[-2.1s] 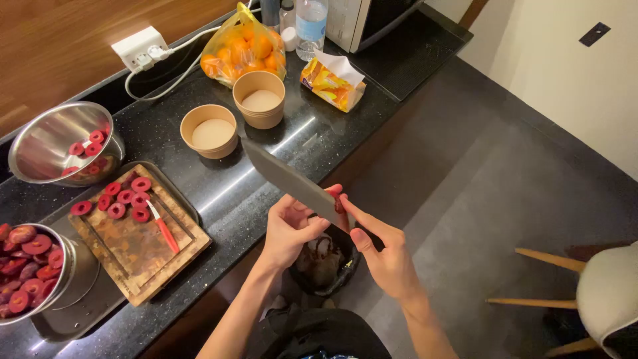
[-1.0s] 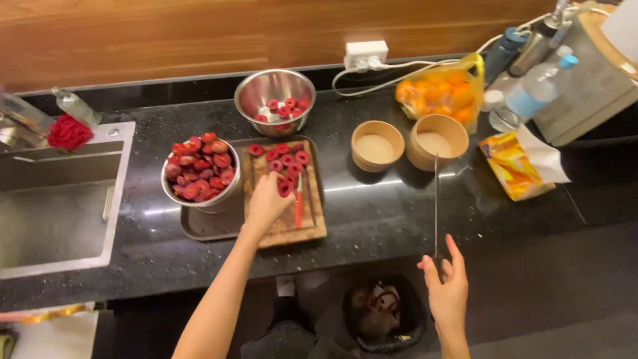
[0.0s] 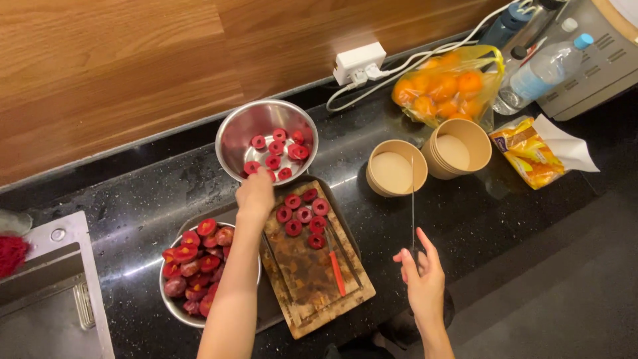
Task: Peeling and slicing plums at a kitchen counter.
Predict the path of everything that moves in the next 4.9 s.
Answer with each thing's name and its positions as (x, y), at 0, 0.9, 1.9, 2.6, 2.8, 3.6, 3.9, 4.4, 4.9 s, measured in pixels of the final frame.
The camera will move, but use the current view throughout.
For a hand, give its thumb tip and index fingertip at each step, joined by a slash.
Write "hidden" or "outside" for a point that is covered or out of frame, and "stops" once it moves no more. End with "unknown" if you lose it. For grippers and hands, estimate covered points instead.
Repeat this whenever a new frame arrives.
large kitchen knife: (413, 217) (474, 259) (553, 343) (514, 319) (508, 318) (503, 326) (484, 312) (499, 330) (506, 320)
red plum half: (302, 226) (395, 236) (548, 333) outside outside outside outside outside outside
left hand: (264, 186)/(261, 177) (380, 229)/(383, 218) (529, 331)/(531, 313) (535, 351)/(545, 333) outside/(547, 320) outside/(555, 345) outside/(563, 334) outside/(558, 340) outside/(580, 348)
right hand: (403, 253)/(418, 231) (470, 307)/(479, 274) outside outside/(558, 349) outside/(573, 350) outside/(560, 353) outside/(557, 346) outside/(569, 355) outside/(572, 350)

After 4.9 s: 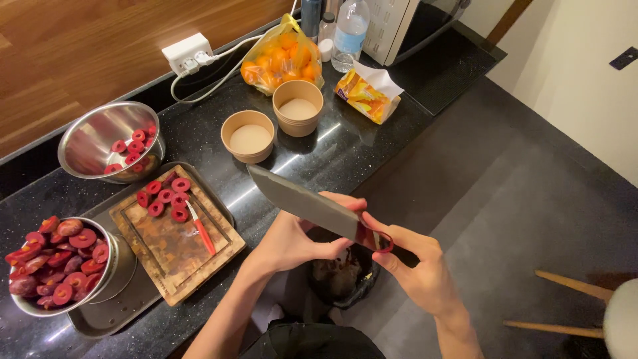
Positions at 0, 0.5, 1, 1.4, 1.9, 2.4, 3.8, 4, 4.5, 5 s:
large kitchen knife: (314, 208) (315, 199) (318, 197) (317, 175) (313, 188) (311, 198) (309, 222) (309, 216) (310, 220) (315, 202)
red plum half: (356, 218) (358, 204) (360, 212) (361, 188) (358, 196) (359, 201) (348, 218) (353, 220) (354, 210) (357, 207)
left hand: (348, 244)/(358, 204) (353, 228)/(355, 193) (349, 233)/(360, 195) (353, 206)/(360, 177) (355, 216)/(358, 172) (350, 228)/(356, 189) (339, 223)/(354, 205) (341, 222)/(354, 207) (348, 217)/(359, 200) (351, 223)/(359, 199)
right hand: (372, 253)/(371, 215) (367, 245)/(374, 201) (376, 245)/(373, 208) (369, 226)/(375, 182) (367, 234)/(374, 192) (368, 243)/(375, 197) (373, 268)/(369, 217) (378, 263)/(370, 222) (363, 257)/(372, 212) (371, 250)/(374, 202)

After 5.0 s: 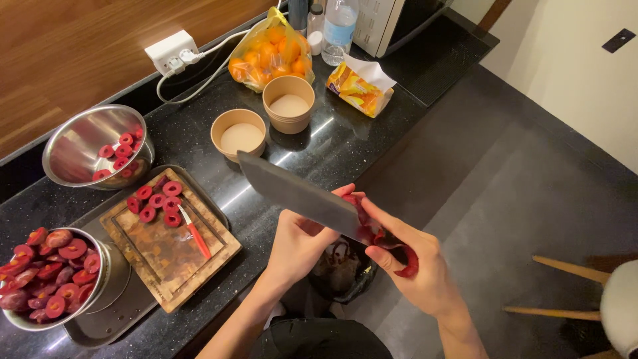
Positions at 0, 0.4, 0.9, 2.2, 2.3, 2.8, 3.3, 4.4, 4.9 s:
large kitchen knife: (308, 201) (312, 198) (310, 209) (316, 203) (317, 204) (309, 219) (320, 204) (323, 204) (377, 184)
red plum half: (351, 204) (356, 205) (355, 205) (363, 209) (363, 209) (359, 216) (364, 207) (370, 212) (346, 214)
left hand: (345, 221)/(353, 197) (347, 223)/(360, 204) (350, 225)/(355, 193) (350, 235)/(361, 206) (349, 237)/(362, 198) (348, 220)/(363, 207) (357, 221)/(363, 193) (359, 228)/(363, 204) (328, 213)/(344, 198)
right hand: (366, 249)/(368, 199) (372, 245)/(371, 202) (363, 250)/(369, 204) (372, 253)/(378, 209) (372, 255)/(379, 207) (368, 256)/(374, 214) (371, 250)/(377, 207) (375, 256)/(383, 209) (401, 243)/(407, 211)

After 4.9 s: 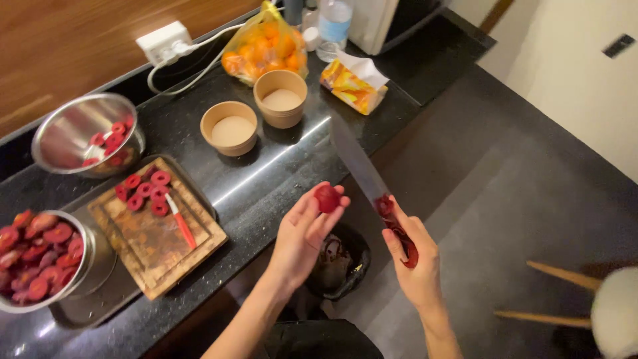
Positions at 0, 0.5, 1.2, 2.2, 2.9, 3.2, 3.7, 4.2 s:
large kitchen knife: (364, 172) (370, 200) (264, 140) (227, 137) (311, 175) (305, 181) (284, 189) (295, 184)
red plum half: (327, 198) (228, 205) hidden (87, 145) hidden hidden hidden hidden
red plum half: (122, 191) (122, 191) (122, 191) (165, 164) (335, 179) (330, 185) (319, 193) (317, 220)
left hand: (312, 198)/(329, 184) (213, 206)/(230, 198) (149, 168)/(134, 160) (172, 159)/(175, 156) (328, 185)/(336, 175) (328, 191)/(333, 178) (313, 197)/(323, 186) (313, 208)/(328, 193)
right hand: (385, 231)/(393, 199) (402, 236)/(392, 195) (271, 181)/(279, 152) (249, 186)/(246, 168) (350, 213)/(353, 185) (348, 219)/(350, 186) (335, 233)/(339, 195) (341, 242)/(338, 201)

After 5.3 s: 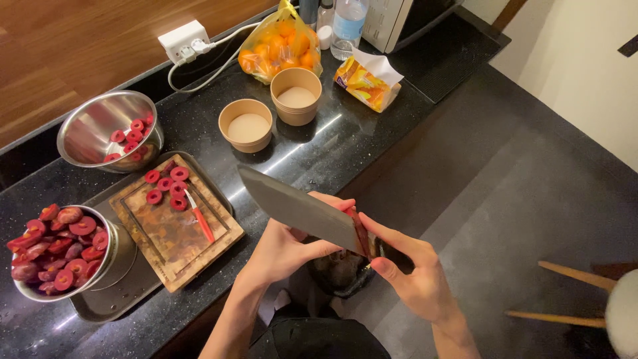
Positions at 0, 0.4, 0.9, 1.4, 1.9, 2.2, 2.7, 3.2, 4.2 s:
large kitchen knife: (309, 213) (314, 205) (305, 217) (314, 213) (308, 218) (319, 202) (313, 203) (308, 219) (309, 212)
red plum half: (350, 217) (355, 221) (353, 213) (359, 217) (357, 211) (359, 215) (361, 203) (359, 213) (360, 205)
left hand: (343, 245)/(347, 206) (345, 244)/(358, 206) (347, 248)/(348, 200) (347, 246)/(358, 206) (354, 243)/(360, 197) (351, 240)/(357, 202) (356, 238)/(359, 193) (350, 244)/(358, 200) (359, 244)/(359, 192)
right hand: (373, 261)/(365, 218) (375, 254)/(370, 213) (369, 261)/(372, 211) (380, 260)/(374, 218) (372, 262)/(378, 208) (383, 257)/(373, 215) (375, 253)/(381, 209) (380, 262)/(377, 215) (375, 256)/(379, 203)

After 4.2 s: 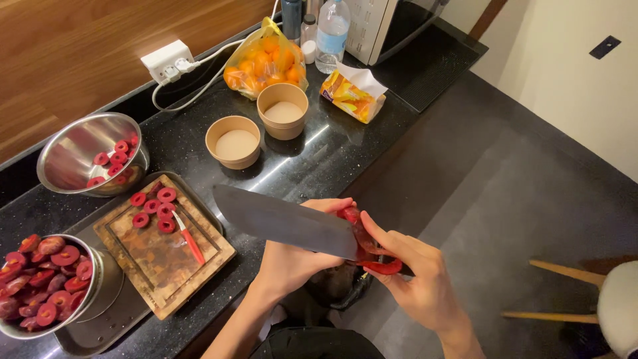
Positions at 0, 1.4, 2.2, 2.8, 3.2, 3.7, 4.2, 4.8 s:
large kitchen knife: (297, 225) (302, 218) (298, 225) (302, 214) (303, 208) (304, 219) stops
left hand: (349, 255)/(346, 203) (344, 247)/(347, 211) (334, 221)/(350, 203) (340, 243)/(348, 206) (347, 242)/(353, 218) (348, 242)/(351, 207) (345, 244)/(353, 216) (343, 248)/(351, 202)

